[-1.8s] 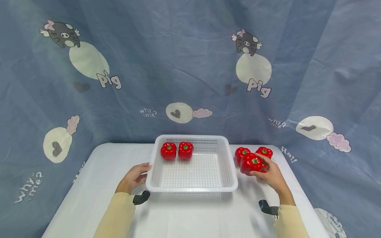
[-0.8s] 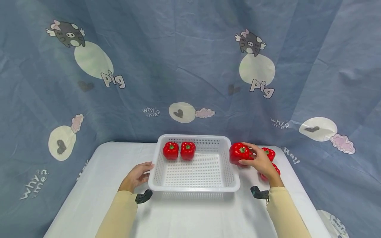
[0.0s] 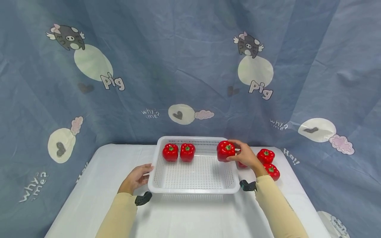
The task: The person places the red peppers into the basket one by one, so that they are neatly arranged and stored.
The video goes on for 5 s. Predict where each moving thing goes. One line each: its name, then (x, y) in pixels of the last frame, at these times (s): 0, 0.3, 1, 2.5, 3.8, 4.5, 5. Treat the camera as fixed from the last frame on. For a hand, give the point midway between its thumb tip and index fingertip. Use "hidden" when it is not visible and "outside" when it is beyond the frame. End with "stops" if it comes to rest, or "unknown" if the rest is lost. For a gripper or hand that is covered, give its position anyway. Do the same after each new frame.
red bell pepper: (226, 151) (222, 150) (214, 149) (205, 153) stops
right hand: (222, 149) (218, 148) (209, 146) (201, 150) (205, 148) (217, 150) (232, 151)

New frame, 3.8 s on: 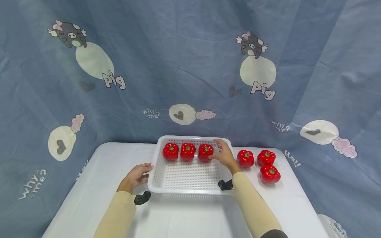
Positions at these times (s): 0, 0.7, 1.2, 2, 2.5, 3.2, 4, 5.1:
right hand: (206, 148) (218, 150) (232, 152) (255, 158) (265, 162) (264, 171) (266, 172) (261, 173)

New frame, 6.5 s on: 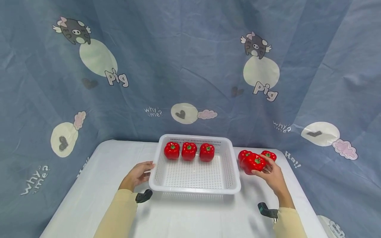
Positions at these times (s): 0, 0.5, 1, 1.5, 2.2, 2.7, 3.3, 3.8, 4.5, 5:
red bell pepper: (254, 163) (246, 160) (239, 159) (233, 158) (221, 157) (214, 154) (205, 154) (198, 158) (188, 158) (181, 159)
right hand: (250, 161) (243, 159) (236, 157) (230, 156) (218, 154) (211, 152) (201, 153) (193, 155) (184, 156) (177, 156)

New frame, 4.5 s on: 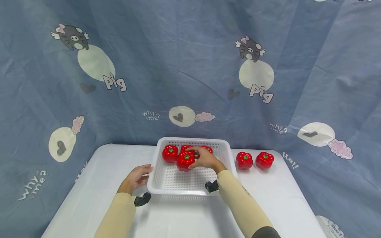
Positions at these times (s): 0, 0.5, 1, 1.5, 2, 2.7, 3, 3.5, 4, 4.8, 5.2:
red bell pepper: (186, 161) (179, 161) (174, 165) (171, 168) (168, 170) stops
right hand: (182, 158) (175, 158) (171, 161) (167, 164) (164, 167) (162, 169) (164, 168) (174, 164) (188, 161) (208, 157) (216, 156)

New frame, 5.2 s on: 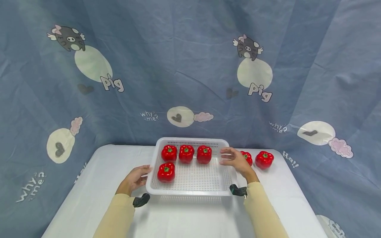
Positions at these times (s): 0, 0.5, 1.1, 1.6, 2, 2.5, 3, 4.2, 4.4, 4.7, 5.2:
red bell pepper: (246, 159) (246, 159) (246, 159) (243, 160) (243, 160) (243, 162) (242, 162) (245, 153) (242, 153) (235, 154) (223, 155)
right hand: (215, 156) (228, 152) (237, 153) (237, 155) (236, 157) (237, 159) (237, 159) (240, 150) (236, 150) (230, 150) (219, 152)

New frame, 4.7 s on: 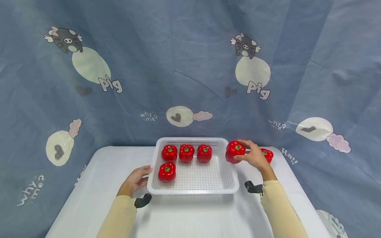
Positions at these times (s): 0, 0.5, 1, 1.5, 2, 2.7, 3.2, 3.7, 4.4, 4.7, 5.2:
red bell pepper: (235, 152) (224, 154) (214, 155) (209, 157) (204, 159) (197, 162) (194, 163) (191, 166) (191, 169) stops
right hand: (231, 148) (219, 150) (210, 152) (205, 153) (199, 156) (191, 158) (187, 160) (185, 163) (183, 166) stops

